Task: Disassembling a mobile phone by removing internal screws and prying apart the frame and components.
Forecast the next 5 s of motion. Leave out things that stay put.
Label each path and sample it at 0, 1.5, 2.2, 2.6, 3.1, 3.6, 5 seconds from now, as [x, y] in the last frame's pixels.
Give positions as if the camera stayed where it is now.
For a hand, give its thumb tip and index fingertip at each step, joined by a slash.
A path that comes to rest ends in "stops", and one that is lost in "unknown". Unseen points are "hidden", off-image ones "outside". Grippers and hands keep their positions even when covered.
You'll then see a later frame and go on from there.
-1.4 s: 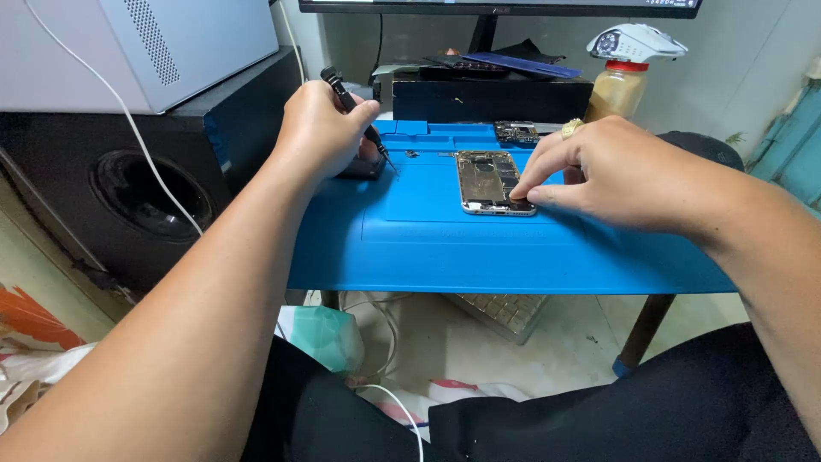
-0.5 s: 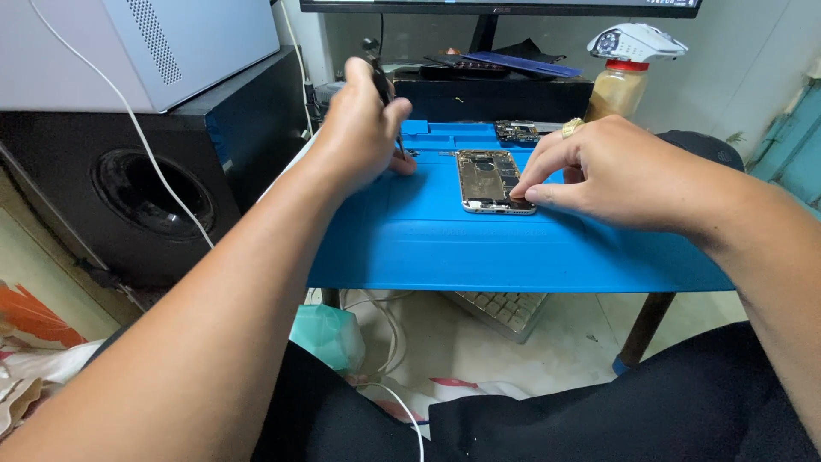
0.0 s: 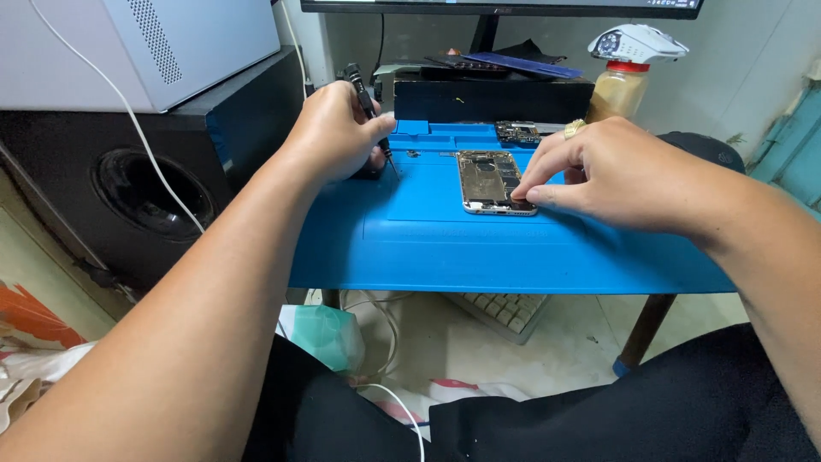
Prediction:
black precision screwdriver: [373, 118] [428, 102] [480, 130] [480, 132] [480, 133] [466, 113] [520, 127]
left hand: [394, 119]/[382, 123] [450, 100]/[441, 92] [498, 119]/[486, 120] [499, 121]/[485, 123] [500, 122]/[490, 123] [485, 104]/[473, 95] [528, 119]/[544, 49]

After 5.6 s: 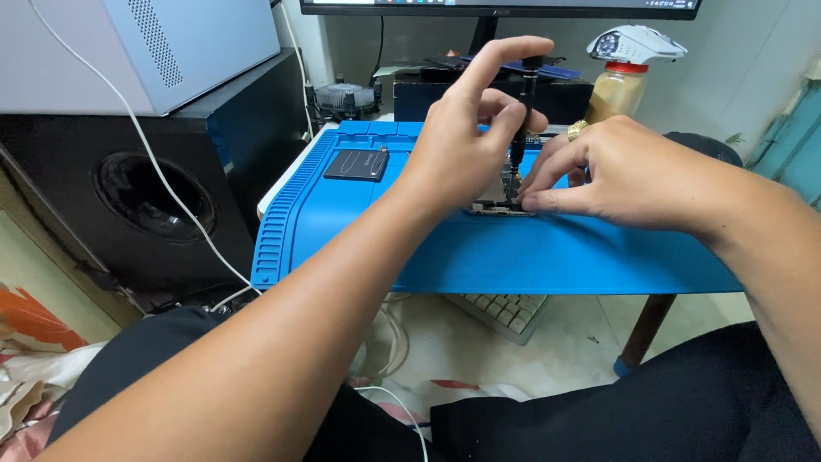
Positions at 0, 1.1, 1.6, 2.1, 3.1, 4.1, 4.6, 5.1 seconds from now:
black precision screwdriver: [522, 128] [524, 130] [518, 128] [522, 127] [516, 128] [509, 121] [490, 113] [420, 115]
left hand: [514, 111]/[547, 47] [536, 111]/[550, 51] [530, 111]/[539, 48] [532, 115]/[548, 51] [509, 119]/[538, 50] [515, 140]/[522, 42] [501, 121]/[484, 35] [436, 116]/[419, 110]

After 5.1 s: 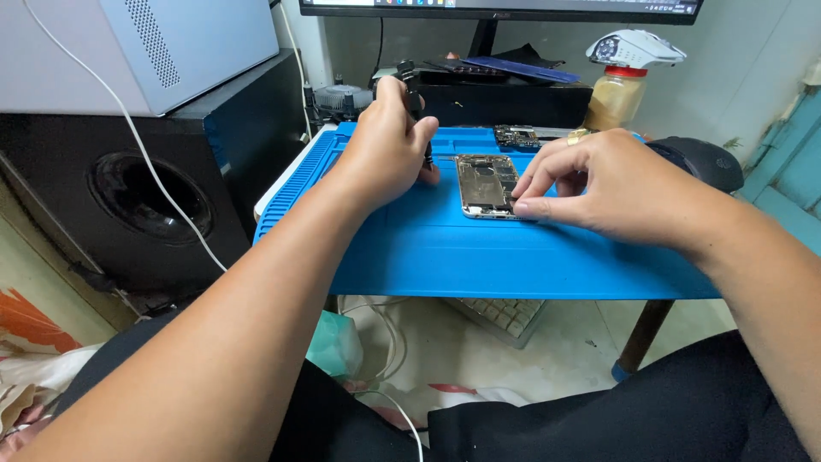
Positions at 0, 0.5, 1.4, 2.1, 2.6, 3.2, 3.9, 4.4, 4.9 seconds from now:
black precision screwdriver: [418, 118] [416, 96] [467, 135] [465, 106] [455, 58] [456, 80] [458, 71] [462, 80] [463, 78]
opened gold phone chassis: [491, 187] [491, 187] [497, 188] [506, 154] [517, 82] [514, 87] [517, 74] stops
left hand: [435, 119]/[418, 113] [423, 104]/[418, 122] [453, 160]/[447, 153] [479, 116]/[449, 143] [469, 64]/[447, 98] [525, 88]/[495, 87] [540, 103]/[488, 76] [536, 107]/[493, 75] [541, 105]/[511, 89]
right hand: [516, 213]/[513, 217] [518, 222]/[522, 220] [523, 133]/[538, 142] [546, 125]/[533, 133] [550, 108]/[548, 119] [561, 110]/[512, 76] [546, 114]/[520, 94] [541, 112]/[512, 92] [546, 111]/[528, 97]

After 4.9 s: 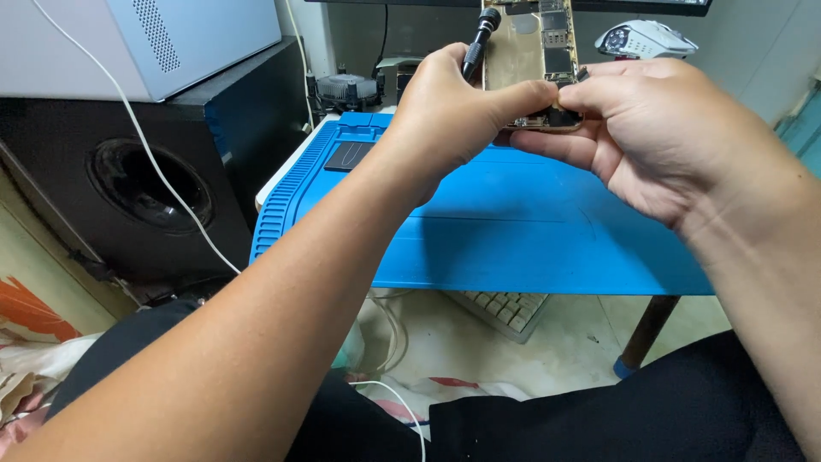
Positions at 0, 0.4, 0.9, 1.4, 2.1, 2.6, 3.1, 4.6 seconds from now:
black precision screwdriver: [471, 64] [450, 68] [379, 79] [393, 105] [398, 113] [434, 80] [502, 92] [534, 90]
opened gold phone chassis: [531, 60] [533, 71] [523, 131] [522, 133] [521, 135] [520, 135] [525, 138] [528, 143]
left hand: [552, 92]/[520, 77] [501, 62]/[475, 90] [372, 59]/[381, 58] [417, 117]/[374, 44] [424, 127]/[385, 59] [465, 86]/[400, 15] [523, 100]/[473, 9] [528, 106]/outside
right hand: [556, 99]/[537, 85] [555, 103]/[550, 102] [544, 159]/[527, 151] [540, 161]/[527, 151] [540, 162]/[525, 152] stops

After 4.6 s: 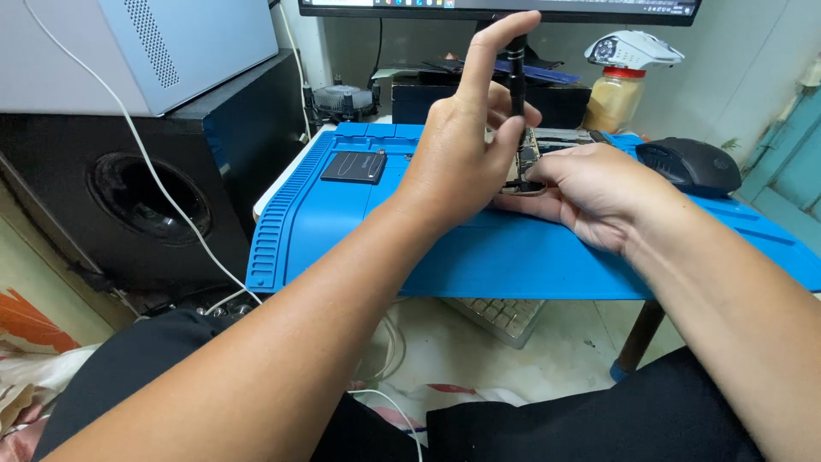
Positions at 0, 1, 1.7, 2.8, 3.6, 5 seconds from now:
black precision screwdriver: [518, 103] [518, 111] [514, 113] [515, 113] [370, 60] [363, 117]
opened gold phone chassis: [516, 153] [509, 155] [507, 155] [507, 156] [497, 151] [536, 180]
left hand: [514, 118]/[524, 16] [518, 89]/[531, 18] [529, 78]/[532, 28] [529, 93]/[529, 24] [347, 30]/[329, 15] [362, 92]/[342, 62]
right hand: [524, 176]/[513, 165] [523, 175]/[525, 165] [522, 176]/[527, 168] [523, 175]/[515, 167] [524, 174]/[497, 174] [555, 169]/[564, 128]

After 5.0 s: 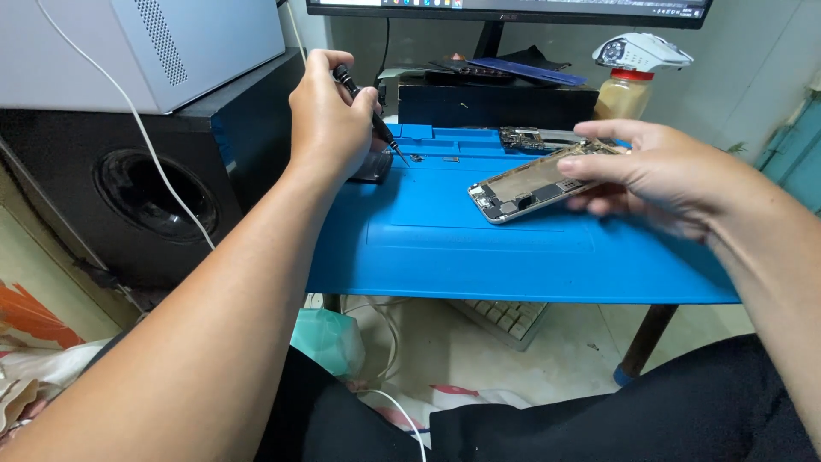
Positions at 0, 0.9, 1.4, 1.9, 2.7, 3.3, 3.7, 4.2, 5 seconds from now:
black precision screwdriver: [372, 115] [370, 124] [393, 98] [440, 113] [446, 121] [449, 119] [448, 120] [449, 119] [427, 114]
opened gold phone chassis: [545, 181] [509, 193] stops
left hand: [372, 90]/[352, 61] [371, 98]/[351, 67] [391, 76]/[367, 45] [430, 82]/[409, 58] [440, 93]/[418, 64] [445, 91]/[423, 63] [444, 91]/[424, 63] [445, 92]/[423, 64] [438, 79]/[419, 42]
right hand: [564, 170]/[574, 129] [509, 204]/[545, 181] [482, 170]/[490, 154] [485, 170]/[491, 167] [487, 172]/[493, 167] [487, 171]/[493, 169] [487, 173]/[494, 171] [487, 172]/[496, 172] [467, 203]/[465, 195]

